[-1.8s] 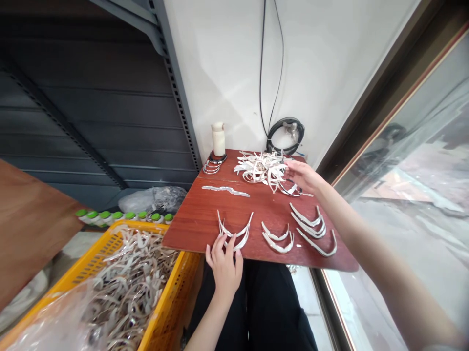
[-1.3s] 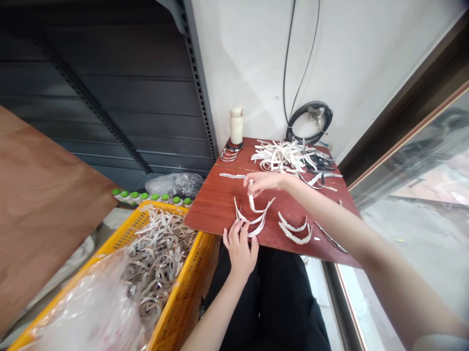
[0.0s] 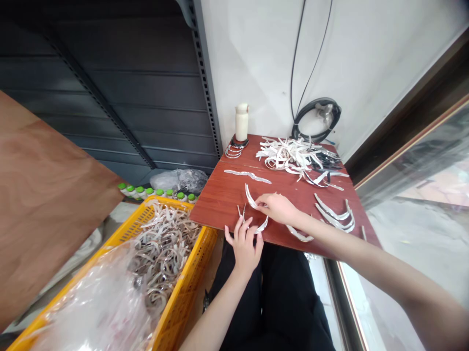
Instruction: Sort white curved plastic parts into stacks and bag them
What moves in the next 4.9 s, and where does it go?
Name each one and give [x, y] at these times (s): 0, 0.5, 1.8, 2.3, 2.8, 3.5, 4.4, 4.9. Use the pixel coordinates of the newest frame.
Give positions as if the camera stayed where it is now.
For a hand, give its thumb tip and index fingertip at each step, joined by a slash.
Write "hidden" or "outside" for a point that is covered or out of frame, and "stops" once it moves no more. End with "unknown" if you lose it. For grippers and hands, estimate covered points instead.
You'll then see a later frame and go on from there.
black curved plastic part: hidden hidden hidden [317, 172] [333, 165] [323, 184] [218, 211] [216, 211]
left hand: [258, 233]/[258, 229] [257, 233]/[260, 224] [255, 232]/[255, 223] [255, 231]/[255, 223] [255, 232]/[256, 223] [254, 234]/[255, 223] [211, 217]/[214, 217] [212, 217]/[211, 209]
right hand: [258, 207]/[256, 209] [254, 209]/[254, 212] [324, 188]/[320, 187] [325, 179]/[324, 180] [339, 155]/[341, 160] [338, 176]/[338, 183] [316, 184]/[320, 184] [322, 187]/[325, 189]

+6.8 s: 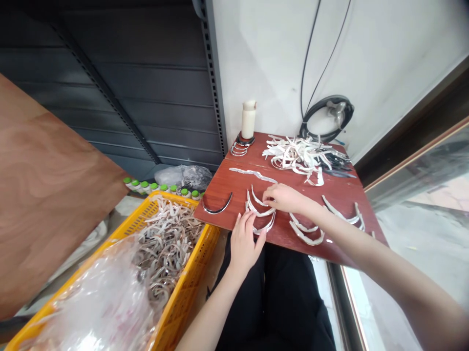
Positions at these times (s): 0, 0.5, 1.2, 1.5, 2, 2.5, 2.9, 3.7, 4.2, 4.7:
white curved plastic part: [320, 180] [320, 180] [322, 181] [322, 182] [320, 213] [321, 224] [313, 226] [306, 227] stops
right hand: [266, 201]/[265, 205] [266, 200]/[266, 203] [321, 185]/[319, 185] [322, 189]/[318, 190] [332, 214]/[335, 209] [329, 224]/[323, 215] [317, 216]/[312, 220] [311, 219]/[308, 222] [306, 172]/[306, 172] [313, 137]/[316, 142]

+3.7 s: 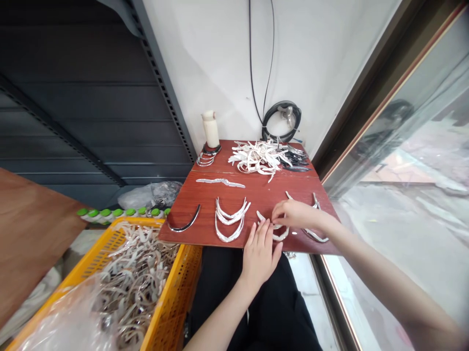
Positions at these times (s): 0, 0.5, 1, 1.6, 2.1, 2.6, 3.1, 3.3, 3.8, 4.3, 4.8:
white curved plastic part: hidden hidden [270, 148] [232, 207] [227, 210] [227, 212] [225, 210] [225, 211] [225, 209] hidden hidden
left hand: [279, 243]/[275, 225] [269, 253]/[268, 233] [229, 232]/[227, 218] [228, 235]/[225, 220] [230, 235]/[227, 218] [226, 236]/[223, 219] [226, 237]/[223, 221] [225, 237]/[221, 221] [222, 243]/[218, 224] [222, 245]/[215, 228] [214, 270]/[211, 254]
right hand: [275, 217]/[273, 220] [268, 172]/[269, 172] [266, 140]/[270, 144] [219, 190]/[222, 190] [229, 216]/[232, 210] [231, 213]/[229, 213] [229, 212]/[229, 211] [226, 223]/[230, 221] [225, 228]/[228, 225] [224, 233]/[227, 212] [223, 234]/[223, 231]

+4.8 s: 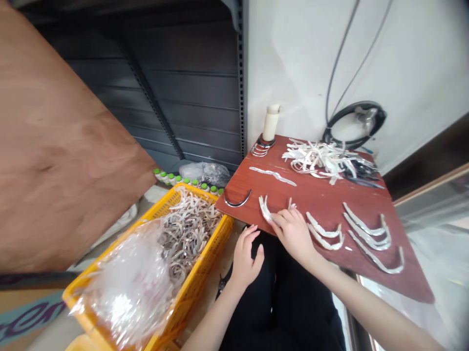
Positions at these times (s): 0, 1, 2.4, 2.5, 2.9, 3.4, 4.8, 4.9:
clear zip bag: hidden [152, 240] [214, 254] [214, 256] [231, 265] [236, 258] [241, 247] [240, 246]
left hand: [259, 248]/[260, 233] [162, 238]/[154, 236] [186, 258]/[190, 253] [183, 265]/[181, 258] [231, 273]/[233, 271] [229, 262]/[232, 266] [239, 265]/[242, 258] [237, 264]/[241, 256]
right hand: [274, 220]/[272, 218] [272, 227]/[273, 217] [234, 255]/[228, 256] [236, 257]/[231, 260] [231, 277]/[237, 288] [237, 275]/[244, 283] [271, 224]/[275, 220] [271, 223]/[275, 216]

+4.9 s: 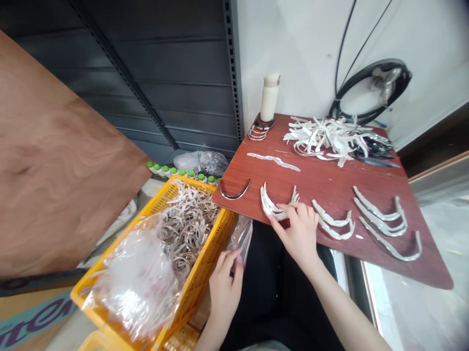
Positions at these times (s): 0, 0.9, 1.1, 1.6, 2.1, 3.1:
stack of white curved plastic parts: [278, 213] [258, 281] [268, 284] [263, 265] [266, 271] [239, 271]
clear zip bag: [240, 241] [242, 243] [244, 247] [240, 246] [244, 249] [253, 262]
left hand: [239, 260]/[242, 250] [244, 264]/[244, 244] [245, 268]/[244, 243] [253, 277]/[263, 253] [251, 282]/[261, 254] [268, 305]/[273, 273]
right hand: [273, 215]/[277, 206] [264, 288]/[262, 286] [271, 289]/[270, 291] [265, 270]/[264, 262] [271, 255]/[275, 264] [270, 277]/[265, 273]

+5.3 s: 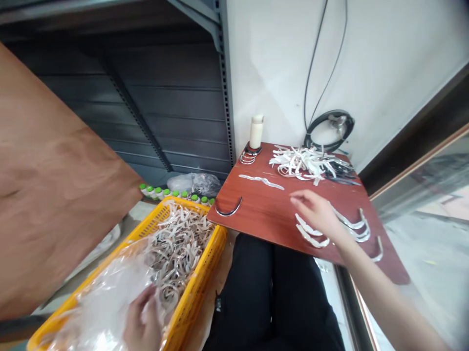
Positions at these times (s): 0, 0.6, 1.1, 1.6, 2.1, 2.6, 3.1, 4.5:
white curved plastic part: hidden [291, 164] [274, 185] [268, 228] [267, 228] [267, 230] stops
white curved plastic part: hidden hidden hidden hidden [283, 168] [279, 194] [269, 222] [271, 228]
left hand: [152, 298]/[152, 286] [260, 235]/[261, 220] [259, 235]/[256, 219] [267, 234]/[273, 224] [266, 234]/[271, 223] [266, 235]/[268, 227] [266, 235]/[259, 220] [265, 234]/[270, 226]
right hand: [294, 200]/[291, 197] [290, 158]/[289, 163] [291, 191]/[286, 195] [285, 193]/[282, 191] [284, 171]/[284, 173] [275, 180]/[274, 185] [254, 212]/[251, 209] [291, 163]/[291, 166]

